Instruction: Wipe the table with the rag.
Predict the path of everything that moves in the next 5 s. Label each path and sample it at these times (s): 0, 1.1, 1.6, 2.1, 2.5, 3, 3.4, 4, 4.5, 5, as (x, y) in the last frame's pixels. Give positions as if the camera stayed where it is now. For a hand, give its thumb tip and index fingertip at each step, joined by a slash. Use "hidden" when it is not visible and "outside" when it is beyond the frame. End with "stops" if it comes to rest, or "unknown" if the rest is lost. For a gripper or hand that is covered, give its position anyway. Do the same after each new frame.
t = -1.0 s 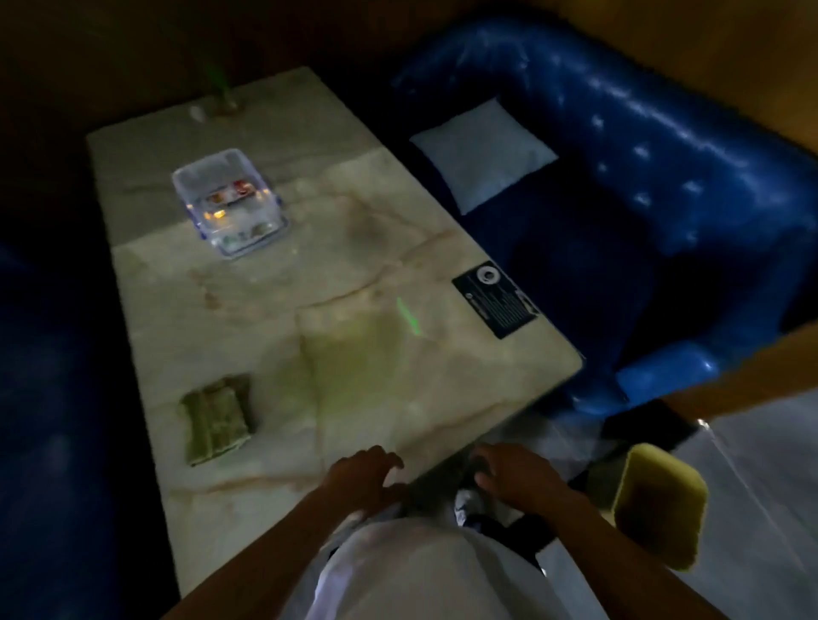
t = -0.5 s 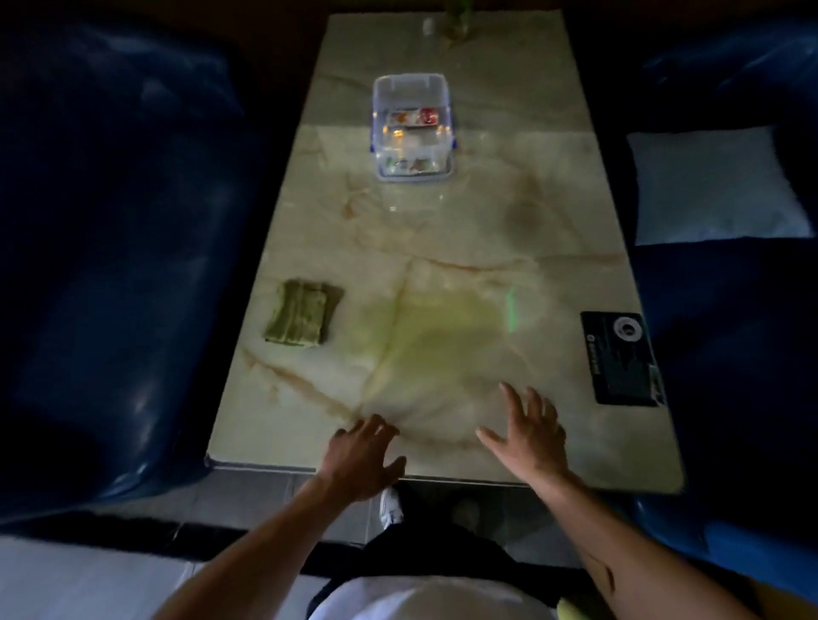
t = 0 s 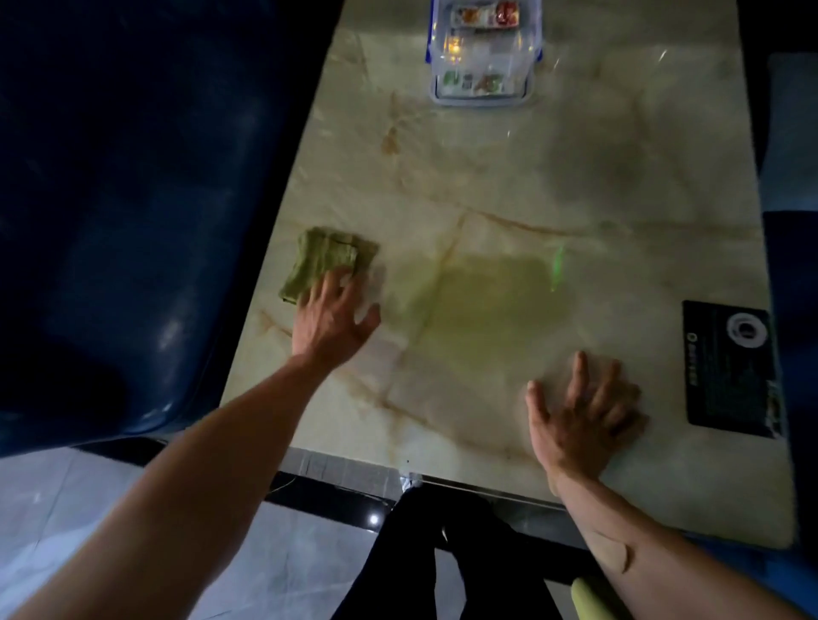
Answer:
folded green rag: (325, 266) (520, 239) (545, 296) (380, 281) (407, 329) (559, 363) (420, 388) (551, 456) (565, 475) (354, 303)
left hand: (373, 303)/(359, 277) (546, 276)/(550, 239) (527, 331)/(565, 319) (399, 316)/(413, 281) (444, 338)/(419, 301) (592, 426)/(604, 378) (426, 427)/(438, 383) (602, 502)/(586, 438) (552, 516)/(597, 498) (390, 294)/(359, 268)
right hand: (533, 387)/(579, 361) (535, 383)/(586, 357) (535, 383)/(586, 357) (537, 383)/(584, 358) (536, 385)/(584, 358) (612, 312)/(644, 282) (580, 307)/(620, 271) stops

